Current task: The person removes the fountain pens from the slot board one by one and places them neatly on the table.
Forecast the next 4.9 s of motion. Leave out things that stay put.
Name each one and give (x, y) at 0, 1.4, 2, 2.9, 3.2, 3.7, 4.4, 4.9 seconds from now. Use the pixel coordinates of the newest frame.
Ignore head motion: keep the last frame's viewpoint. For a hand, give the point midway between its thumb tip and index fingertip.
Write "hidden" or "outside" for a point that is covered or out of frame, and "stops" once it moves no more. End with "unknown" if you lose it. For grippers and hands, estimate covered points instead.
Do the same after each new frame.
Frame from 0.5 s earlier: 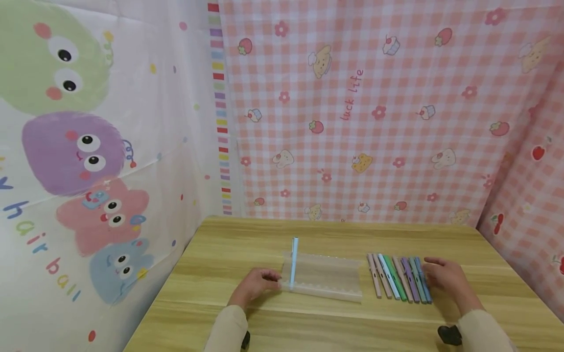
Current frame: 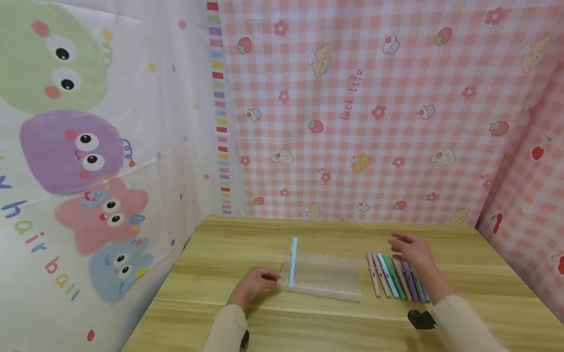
light blue fountain pen: (293, 263) (293, 263) (293, 262) (293, 260) (294, 255) (299, 240) (336, 227) (361, 223)
right hand: (384, 233) (298, 258) (292, 259) (291, 258) (291, 251) (297, 238) (331, 223) (356, 219)

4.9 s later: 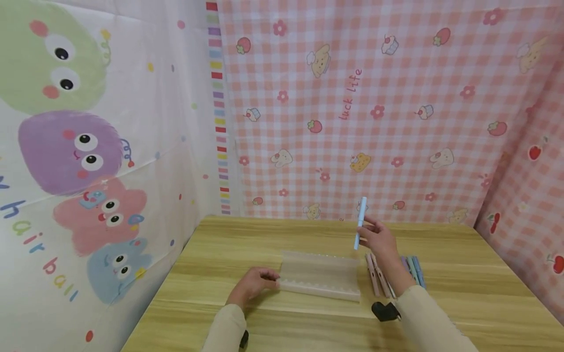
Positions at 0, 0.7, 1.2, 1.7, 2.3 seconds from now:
light blue fountain pen: (360, 223) (410, 242) (431, 262) (432, 273) hidden
right hand: (355, 219) (401, 238) (422, 256) (422, 267) unknown

